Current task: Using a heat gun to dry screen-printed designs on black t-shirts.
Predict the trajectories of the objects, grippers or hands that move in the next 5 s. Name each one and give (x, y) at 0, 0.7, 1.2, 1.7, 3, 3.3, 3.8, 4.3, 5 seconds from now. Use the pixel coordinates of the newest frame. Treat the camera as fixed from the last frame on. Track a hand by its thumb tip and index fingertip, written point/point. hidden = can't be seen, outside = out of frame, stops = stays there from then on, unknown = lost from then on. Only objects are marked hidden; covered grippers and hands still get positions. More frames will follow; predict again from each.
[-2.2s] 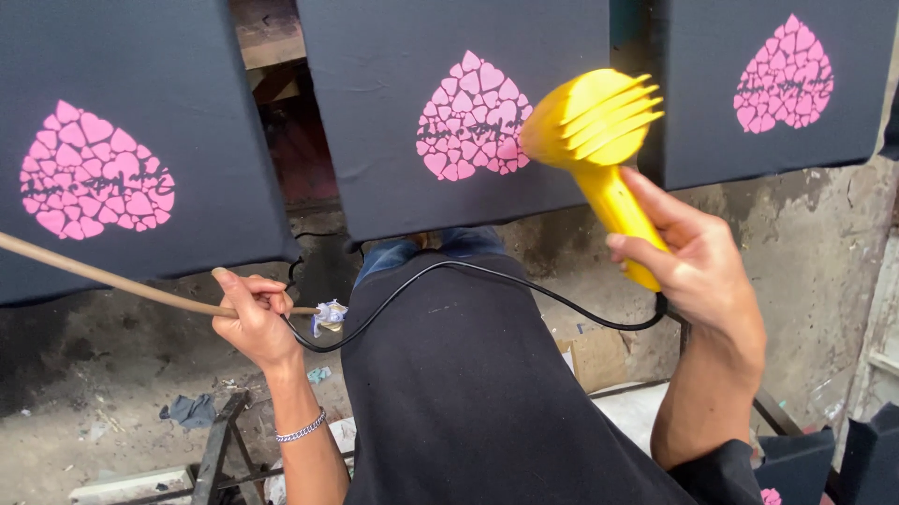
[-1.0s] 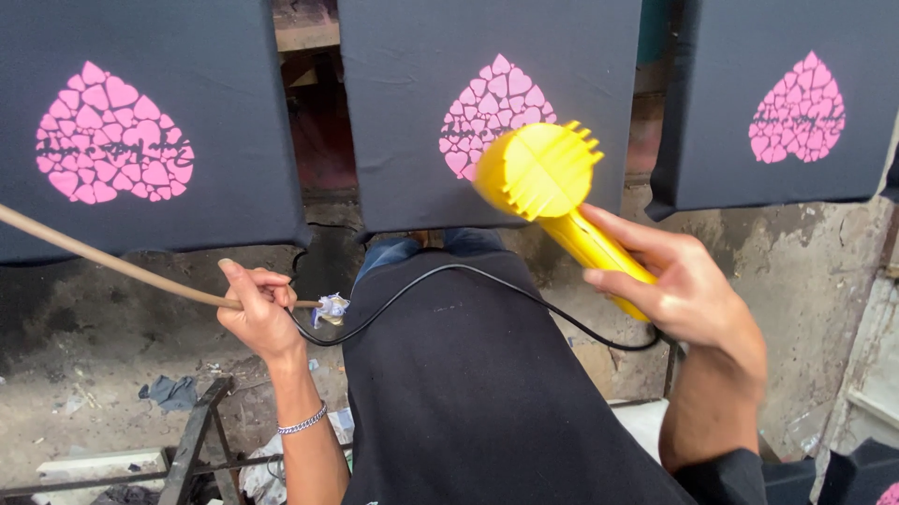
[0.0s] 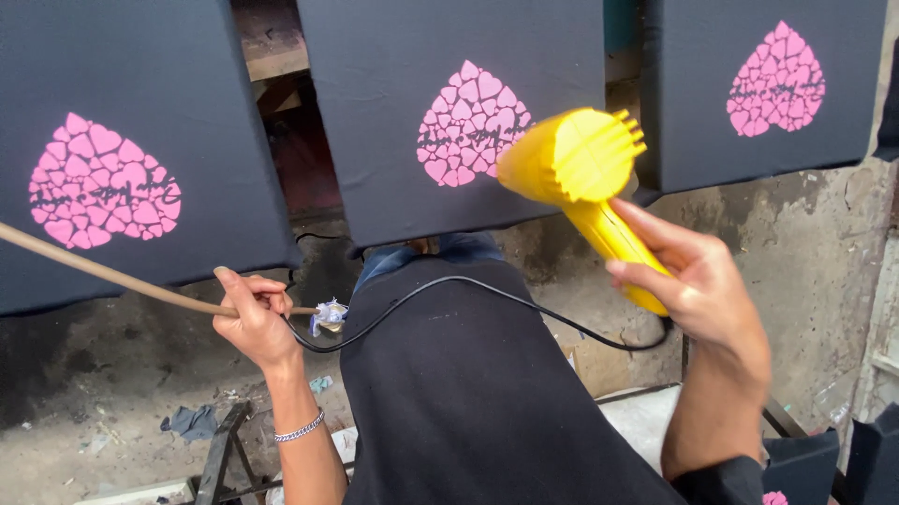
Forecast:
yellow heat gun: (584, 182) (600, 162) (586, 97) (520, 78) outside outside outside outside outside
beige power cable with taped end: (148, 289) (148, 290) (134, 295) (94, 340) outside outside outside outside outside
left hand: (223, 272)/(284, 296) (219, 268)/(281, 291) (212, 275)/(275, 299) (210, 317)/(253, 318) outside outside outside outside outside
right hand: (612, 273)/(611, 202) (617, 251)/(623, 183) (590, 190)/(608, 117) (554, 177)/(554, 99) outside outside outside outside outside

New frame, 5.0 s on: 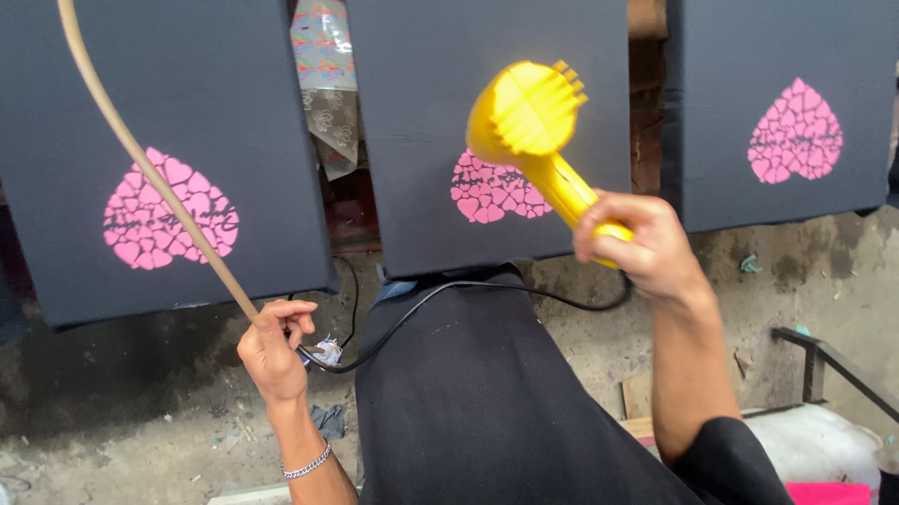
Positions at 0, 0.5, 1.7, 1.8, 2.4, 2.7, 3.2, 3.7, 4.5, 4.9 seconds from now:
yellow heat gun: (539, 140) (602, 126) (621, 140) (629, 144) (511, 162) (580, 147) (588, 160) (551, 169) (533, 167) (547, 184)
beige power cable with taped end: (157, 180) (172, 169) (170, 174) (172, 173) (169, 186) (164, 177) (169, 168) (173, 182) (168, 181) (174, 189)
right hand: (583, 247)/(581, 247) (618, 239)/(618, 227) (635, 253)/(634, 243) (642, 255)/(643, 245) (558, 266)/(550, 263) (608, 257)/(603, 247) (605, 271)/(603, 261) (588, 276)/(581, 272) (563, 276)/(561, 272) (589, 285)/(582, 282)

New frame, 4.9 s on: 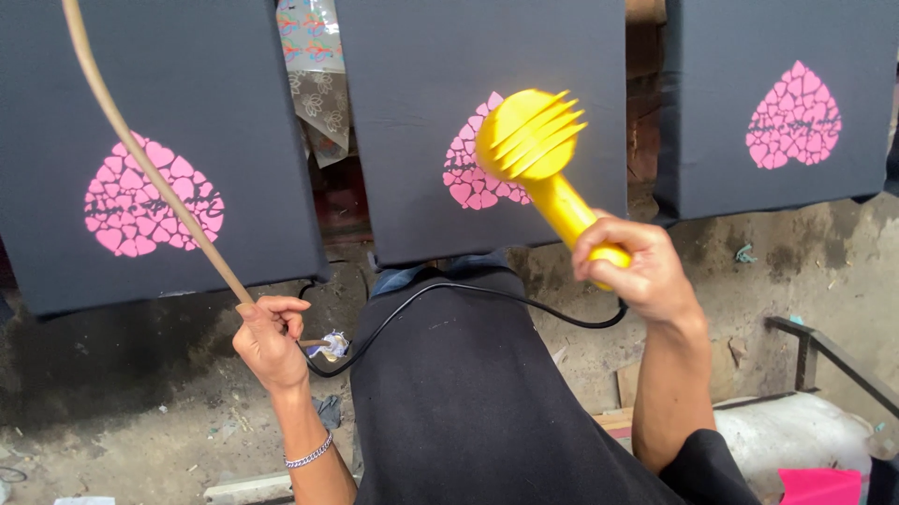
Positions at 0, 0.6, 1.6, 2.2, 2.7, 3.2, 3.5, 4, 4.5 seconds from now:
yellow heat gun: (539, 166) (602, 170) (637, 168) (504, 185) (602, 171) (591, 187) (505, 195) (606, 182) (550, 208)
beige power cable with taped end: (152, 173) (160, 161) (161, 158) (167, 171) (155, 162) (165, 161) (172, 168) (162, 158) (177, 162)
left hand: (239, 305)/(307, 308) (247, 293)/(313, 301) (255, 293)/(315, 299) (246, 299)/(310, 307) (248, 289)/(311, 300) (247, 286)/(311, 296) (248, 290)/(312, 299) (251, 281)/(314, 293) (253, 280)/(316, 292)
right hand: (583, 269)/(576, 266) (614, 279)/(615, 275) (651, 276)/(649, 269) (548, 287)/(547, 287) (622, 279)/(620, 274) (608, 297)/(609, 292) (553, 294)/(549, 296) (630, 290)/(627, 286) (592, 309)/(587, 310)

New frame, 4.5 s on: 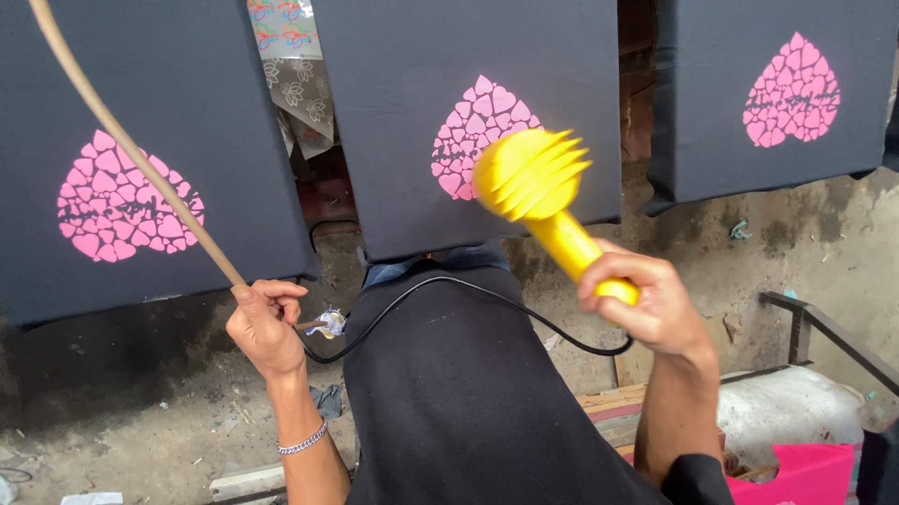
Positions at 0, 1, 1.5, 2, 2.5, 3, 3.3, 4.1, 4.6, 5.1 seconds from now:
yellow heat gun: (542, 199) (493, 199) (509, 219) (583, 188) (575, 181) (626, 188) (628, 143) outside outside outside
beige power cable with taped end: (145, 166) (125, 194) (142, 182) (125, 177) (124, 168) (133, 168) (77, 202) outside outside outside
left hand: (235, 286)/(303, 294) (221, 298)/(292, 302) (228, 296)/(293, 299) (224, 294)/(291, 296) (219, 283)/(292, 289) (223, 286)/(293, 289) (169, 307)/(249, 300) outside outside outside
right hand: (587, 302)/(582, 304) (556, 296)/(551, 304) (584, 305)/(574, 309) (638, 288)/(626, 294) (619, 290)/(610, 286) (672, 294)/(661, 294) (664, 263)/(659, 256) (39, 311)/(21, 324) outside outside

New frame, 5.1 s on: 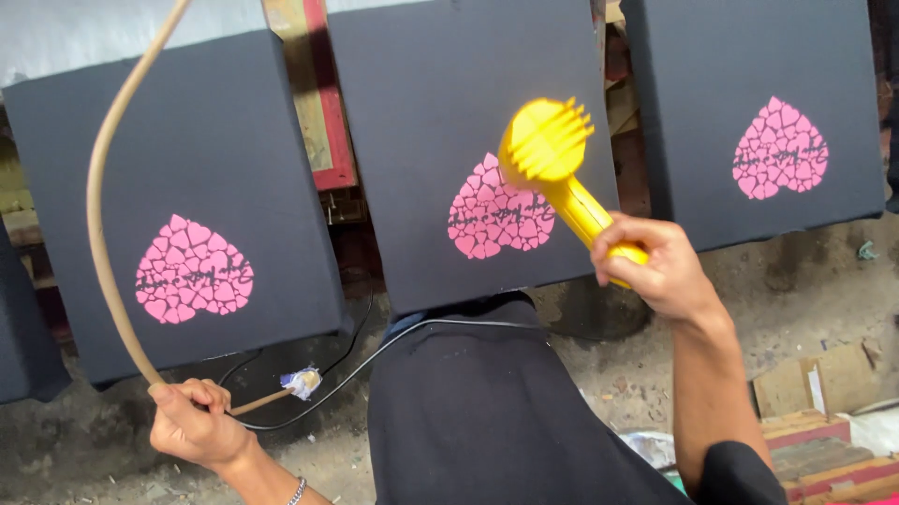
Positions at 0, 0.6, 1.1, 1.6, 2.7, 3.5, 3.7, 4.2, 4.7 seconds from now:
yellow heat gun: (556, 168) (568, 169) (521, 174) (520, 186) (499, 201) (564, 200) (500, 209) (571, 189) (534, 212)
beige power cable with taped end: (101, 260) (101, 251) (113, 260) (108, 276) (116, 264) (118, 260) (121, 268) (129, 266) (119, 269)
left hand: (155, 386)/(214, 403) (163, 379)/(217, 396) (169, 381)/(221, 398) (162, 389)/(217, 407) (167, 379)/(221, 397) stops
right hand: (604, 264)/(599, 270) (600, 262)/(599, 265) (568, 268)/(561, 271) (568, 278)/(559, 283) (553, 290)/(544, 296) (597, 296)/(595, 298) (554, 295)/(545, 303) (606, 282)/(603, 286) (577, 306)/(570, 308)

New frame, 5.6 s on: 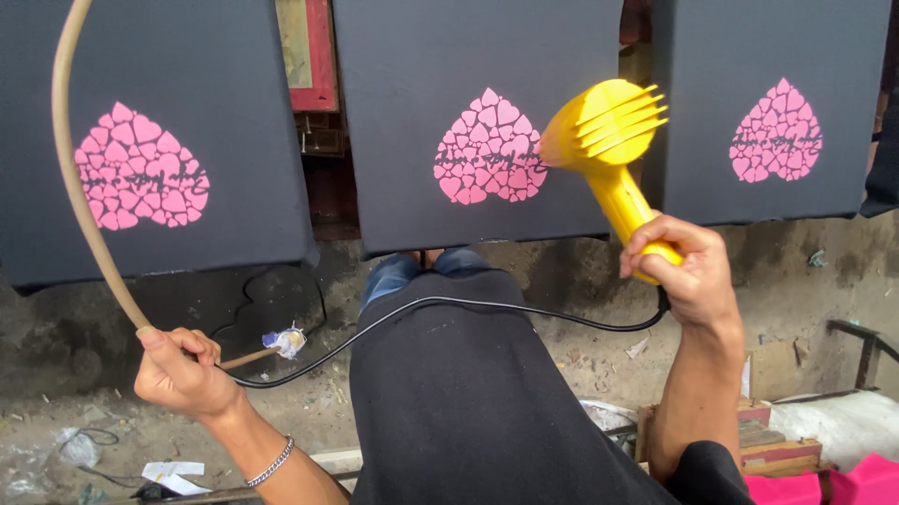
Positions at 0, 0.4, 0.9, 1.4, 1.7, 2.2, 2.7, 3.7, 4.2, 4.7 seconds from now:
yellow heat gun: (607, 154) (489, 160) (588, 165) (566, 186) (491, 195) (612, 187) (543, 196) (479, 226) (525, 210) (558, 199)
beige power cable with taped end: (81, 213) (93, 262) (119, 259) (139, 268) (142, 306) (136, 285) (127, 285) (34, 304) (42, 282) (42, 246)
left hand: (146, 332)/(205, 351) (162, 376)/(219, 386) (189, 374)/(244, 389) (200, 375)/(253, 388) (204, 407)/(259, 415) (208, 389)/(260, 399) (191, 392)/(246, 398) (108, 407)/(174, 413) (107, 397)/(174, 408) (118, 376)/(179, 390)
right hand: (636, 257)/(629, 255) (556, 254)/(544, 260) (632, 260)/(628, 265) (613, 280)/(607, 284) (561, 278)/(552, 282) (653, 283)/(653, 290) (596, 290)/(590, 297) (542, 314)/(533, 324) (560, 313)/(556, 320) (581, 300)/(578, 302)

